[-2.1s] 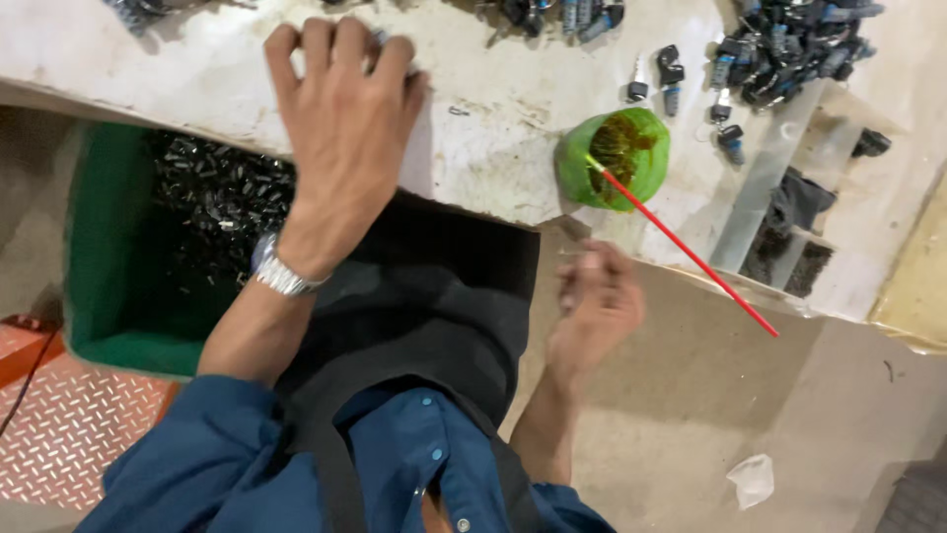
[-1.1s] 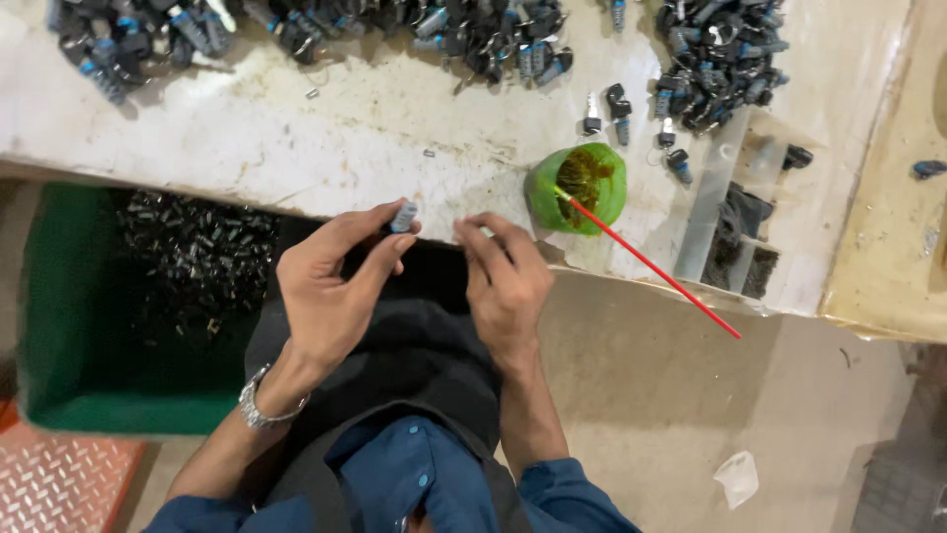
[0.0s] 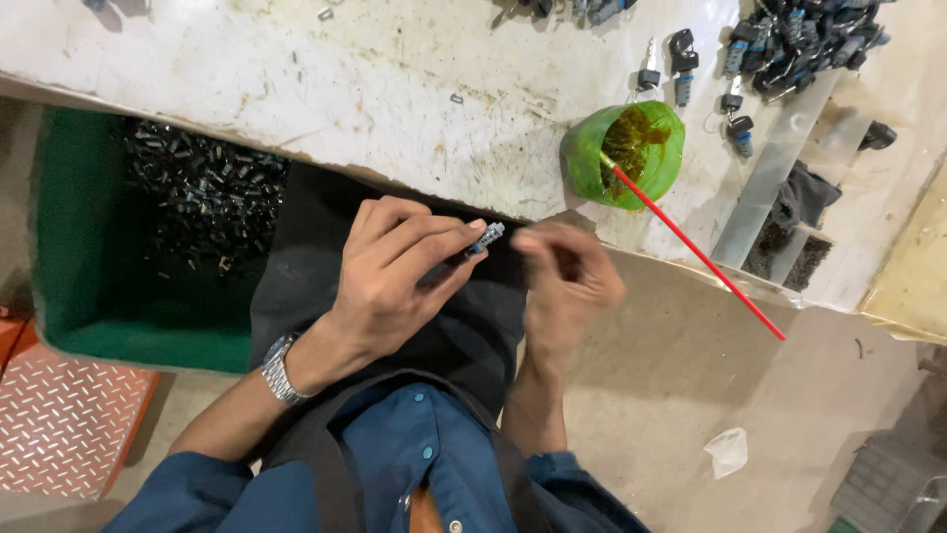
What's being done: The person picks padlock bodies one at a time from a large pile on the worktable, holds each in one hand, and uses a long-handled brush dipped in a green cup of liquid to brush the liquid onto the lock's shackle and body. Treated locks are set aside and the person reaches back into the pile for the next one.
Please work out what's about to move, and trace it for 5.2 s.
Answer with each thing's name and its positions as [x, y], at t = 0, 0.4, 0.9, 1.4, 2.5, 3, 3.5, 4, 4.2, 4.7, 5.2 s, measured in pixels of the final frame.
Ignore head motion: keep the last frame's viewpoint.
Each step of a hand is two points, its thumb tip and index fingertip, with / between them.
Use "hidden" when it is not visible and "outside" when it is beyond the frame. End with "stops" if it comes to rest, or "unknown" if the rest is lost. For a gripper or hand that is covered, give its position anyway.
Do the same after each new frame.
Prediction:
red long-handled brush: [692, 247] [728, 278] [673, 276] [643, 279] [698, 247] [698, 247] [698, 247] [698, 247] [701, 257] [706, 281] [641, 271]
gray-blue lock cylinder with keys: hidden hidden hidden hidden [348, 83] [439, 203] [488, 250] [480, 251] [475, 245] [489, 237] [492, 229]
left hand: [474, 256]/[475, 227] [477, 256]/[480, 229] [485, 245]/[483, 215] [484, 244]/[481, 213] [357, 116]/[333, 95] [447, 212]/[434, 185] [470, 250]/[487, 265] [466, 259]/[480, 248] [465, 251]/[482, 234] [471, 232]/[499, 229] [469, 216]/[503, 218]
right hand: [539, 231]/[551, 227] [743, 289]/[718, 267] [719, 307]/[690, 281] [678, 302]/[651, 280] [458, 222]/[478, 186] [493, 244]/[504, 234] [506, 249]/[521, 247] [612, 241]/[622, 236] [716, 265]/[699, 243] [731, 306]/[710, 281] [679, 295]/[656, 276]

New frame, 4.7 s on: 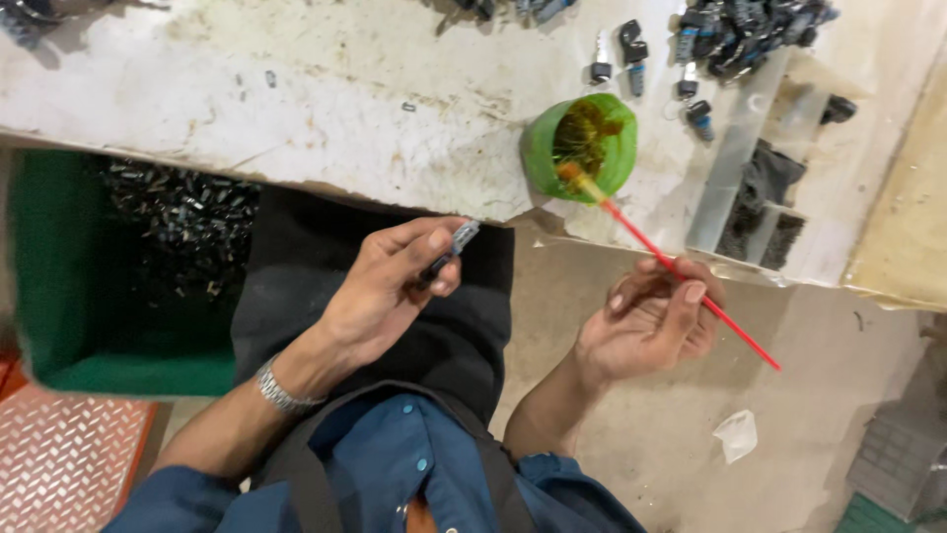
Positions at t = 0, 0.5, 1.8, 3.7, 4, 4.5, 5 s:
red long-handled brush: [670, 268] [610, 262] [674, 226] stops
gray-blue lock cylinder with keys: hidden hidden [240, 129] hidden hidden [203, 227] [220, 210]
left hand: [439, 238]/[468, 232] [434, 222]/[470, 221] [245, 120]/[245, 100] unknown
right hand: [698, 290]/[677, 267] [650, 284]/[627, 267] [492, 274]/[493, 262] [445, 239]/[418, 195] [476, 224]/[463, 199] [459, 248]/[416, 205] [489, 233]/[455, 209]

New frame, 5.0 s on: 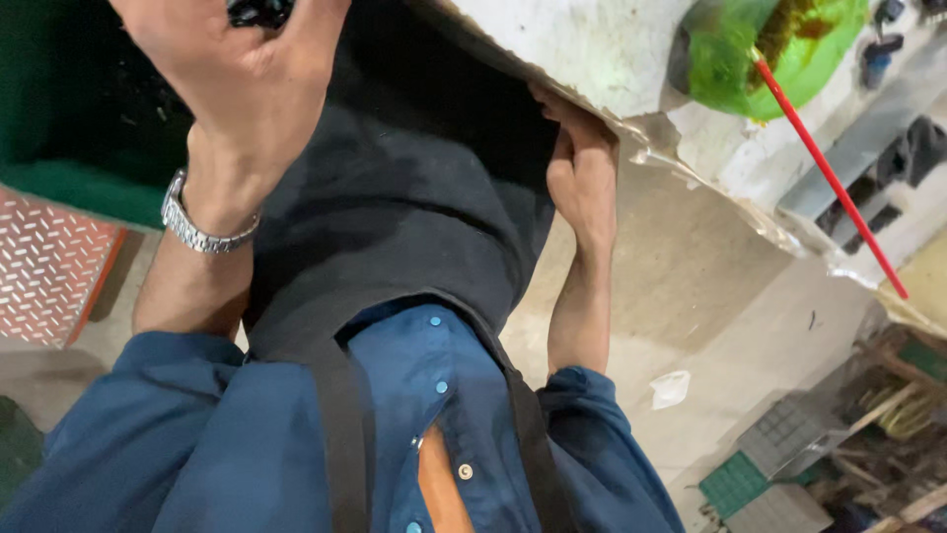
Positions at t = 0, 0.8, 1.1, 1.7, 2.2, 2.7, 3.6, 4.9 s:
gray-blue lock cylinder with keys: outside outside outside outside outside outside [547, 29] [577, 105]
right hand: [567, 130]/[540, 90] [507, 129]/[483, 89] [491, 113]/[482, 92] [602, 80]/[615, 55] [600, 82]/[626, 33] [562, 96]/[576, 74] [604, 36]/[612, 42] [773, 171]/[757, 155]

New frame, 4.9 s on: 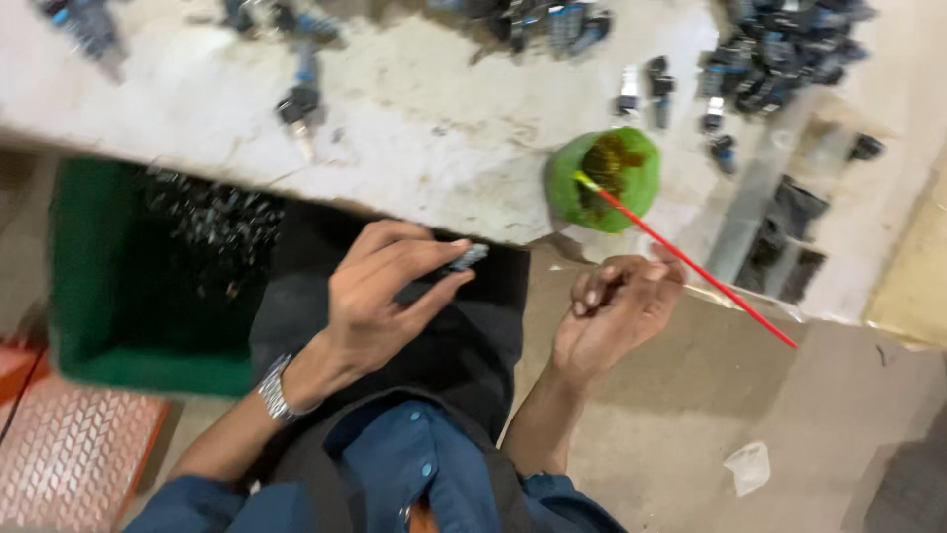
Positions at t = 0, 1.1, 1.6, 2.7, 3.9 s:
red long-handled brush: [687, 261] [626, 287] [639, 272] [683, 259] [704, 284]
gray-blue lock cylinder with keys: [303, 87] [303, 87] [303, 87] [438, 243] [485, 270]
left hand: [464, 272]/[459, 242] [482, 264]/[475, 236] [467, 262]/[459, 237] [437, 256]/[428, 225] [479, 283]/[477, 256]
right hand: [645, 266]/[634, 255] [684, 304]/[643, 285] [692, 296]/[658, 274] [494, 263]/[500, 255] [711, 282]/[690, 260]

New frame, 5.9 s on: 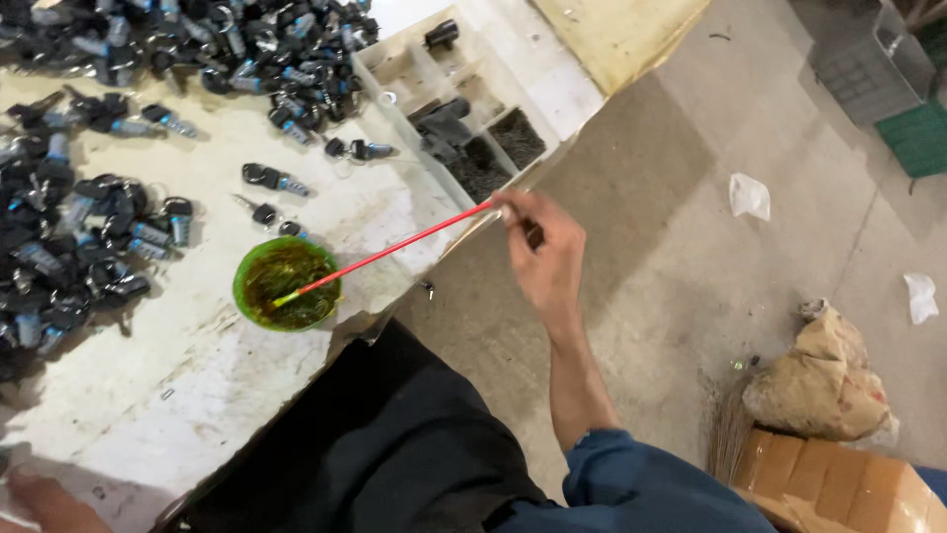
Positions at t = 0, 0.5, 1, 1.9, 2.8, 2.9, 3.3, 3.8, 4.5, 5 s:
red long-handled brush: [388, 252] [388, 252] [388, 252] [388, 252] [388, 252] [388, 252] [388, 252] [388, 252] [388, 252] [407, 253]
gray-blue lock cylinder with keys: hidden hidden hidden outside [171, 490] [211, 453] [222, 447] [233, 440] [276, 456] [193, 483]
right hand: [501, 211]/[498, 195] [481, 169]/[477, 158] [454, 296]/[440, 293] [232, 384]/[188, 377] [262, 385]/[250, 375] [265, 393]/[251, 387] [272, 387]/[264, 379] [286, 380]/[276, 369] [335, 392]/[340, 381] [423, 237]/[403, 243]

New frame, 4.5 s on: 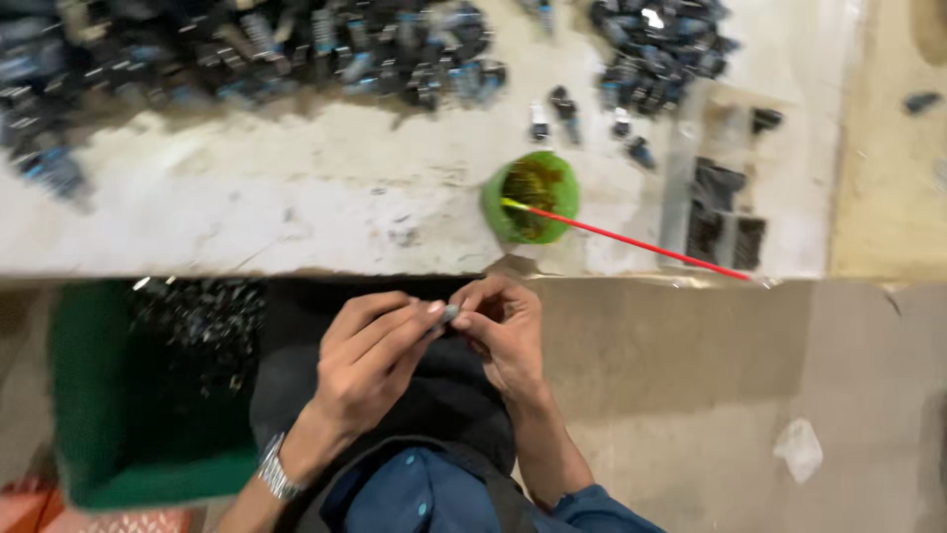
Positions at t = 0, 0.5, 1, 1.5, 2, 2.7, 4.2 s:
red long-handled brush: [626, 240] [648, 264] [594, 287] [629, 277] [606, 253] stops
gray-blue lock cylinder with keys: [445, 315] [413, 287] [433, 280] [391, 292] hidden hidden hidden
left hand: [430, 324]/[433, 304] [415, 296]/[405, 269] [435, 293]/[420, 266] [391, 300]/[371, 275] outside [136, 37]/outside outside
right hand: [466, 305]/[479, 301] [659, 263]/[634, 253] [647, 294]/[614, 283] [675, 284]/[648, 266] [438, 275]/[451, 236] [439, 252]/[436, 250] [434, 253]/[435, 244]

